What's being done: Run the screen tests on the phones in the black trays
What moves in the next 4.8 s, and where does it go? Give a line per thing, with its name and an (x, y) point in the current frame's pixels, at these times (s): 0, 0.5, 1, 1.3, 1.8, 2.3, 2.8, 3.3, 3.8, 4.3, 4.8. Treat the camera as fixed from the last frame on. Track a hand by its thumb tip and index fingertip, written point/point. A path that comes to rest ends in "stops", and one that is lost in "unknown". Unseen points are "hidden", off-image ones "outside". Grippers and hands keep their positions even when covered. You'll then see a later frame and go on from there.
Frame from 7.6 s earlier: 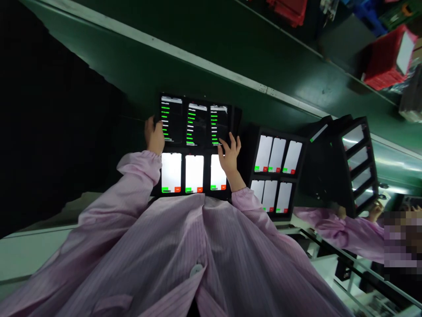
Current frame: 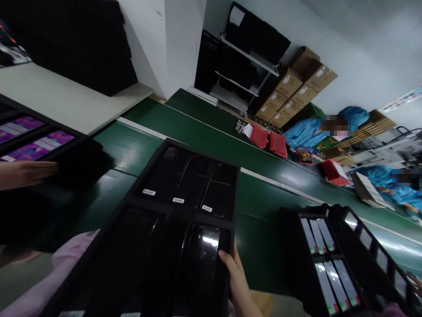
black tray of six phones: (173, 220) (233, 237) (278, 247) (281, 241) stops
right hand: (217, 247)/(220, 230) (280, 256)/(272, 240) (322, 297)/(312, 281) (303, 286)/(298, 266) (301, 287)/(297, 266) (286, 287)/(281, 258) (285, 289)/(272, 263) (301, 250)/(293, 237) (275, 207)/(289, 197) (282, 204)/(290, 194) (273, 186)/(266, 187)

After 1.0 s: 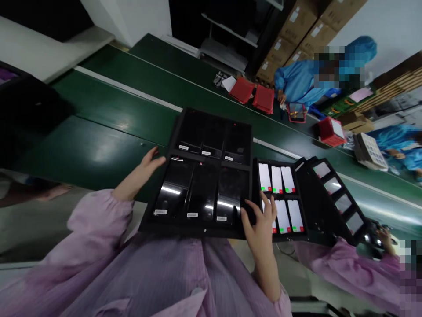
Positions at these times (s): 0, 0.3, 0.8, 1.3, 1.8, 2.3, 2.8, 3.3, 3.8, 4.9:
left hand: (167, 155)/(161, 151) (185, 182)/(173, 153) (185, 181)/(175, 150) (185, 179)/(177, 151) (185, 178)/(178, 150) (192, 161)/(183, 134) (204, 132)/(190, 111) (207, 129)/(196, 106) (212, 121)/(200, 100) (196, 127)/(201, 120)
right hand: (242, 207)/(243, 200) (227, 199)/(234, 190) (222, 199)/(232, 189) (212, 201)/(212, 179) (210, 202)/(208, 186) (229, 170)/(230, 164) (224, 142)/(244, 136) (229, 138)/(243, 131) (229, 126)/(226, 130) (233, 137)/(230, 137)

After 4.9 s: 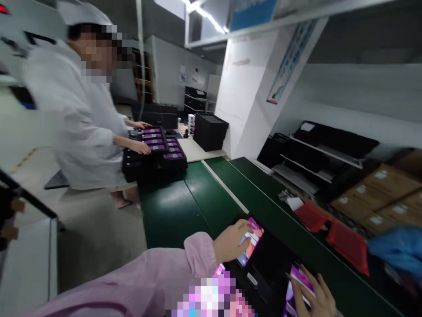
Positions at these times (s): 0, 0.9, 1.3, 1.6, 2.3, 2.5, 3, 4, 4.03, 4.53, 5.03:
left hand: (247, 237)/(254, 232) (241, 240)/(240, 237) (240, 237)/(242, 235) (240, 237)/(243, 238) (250, 257)/(252, 255) (255, 260)/(256, 258) (255, 258)/(256, 257) (244, 238)/(243, 240) (244, 236)/(243, 236) (221, 240)/(223, 238) (181, 316)/(199, 248)
right hand: (288, 278)/(283, 272) (278, 280)/(272, 267) (297, 301)/(283, 308) (302, 298)/(295, 282) (268, 275)/(267, 274) (265, 273)/(264, 271) (267, 277)/(265, 270) (292, 283)/(285, 268) (299, 287)/(289, 270) outside outside

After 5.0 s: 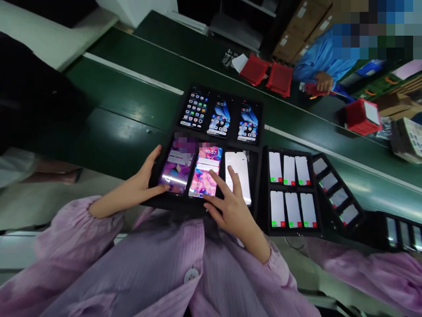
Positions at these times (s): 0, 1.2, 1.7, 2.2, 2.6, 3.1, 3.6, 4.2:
right hand: (205, 203)/(200, 197) (249, 201)/(238, 201) (247, 196)/(237, 198) (208, 201)/(203, 199) (208, 194)/(202, 189) (246, 198)/(236, 202) (238, 187)/(232, 180) (247, 180)/(238, 181)

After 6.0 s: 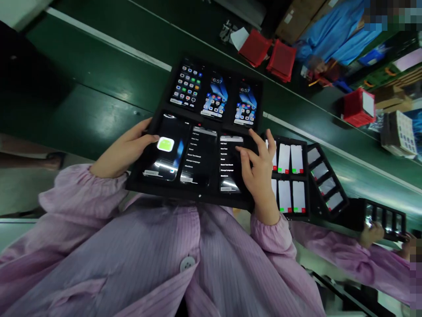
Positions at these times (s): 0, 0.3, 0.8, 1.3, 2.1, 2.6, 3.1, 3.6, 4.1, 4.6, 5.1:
left hand: (161, 136)/(163, 118) (161, 135)/(165, 118) (166, 127)/(166, 114) (153, 135)/(159, 118) (162, 133)/(164, 121) (161, 133)/(165, 121) (161, 134)/(164, 123) (161, 135)/(164, 123) (161, 135)/(164, 124) (162, 134)/(164, 124) (156, 153)/(159, 133)
right hand: (241, 152)/(231, 147) (239, 151)/(230, 148) (212, 148)/(207, 143) (217, 150)/(210, 147) (213, 155)/(211, 161) (238, 154)/(231, 157) (235, 155)/(230, 159) (235, 155)/(230, 159) (235, 156)/(230, 160) (234, 156)/(230, 160) (247, 183)/(244, 200)

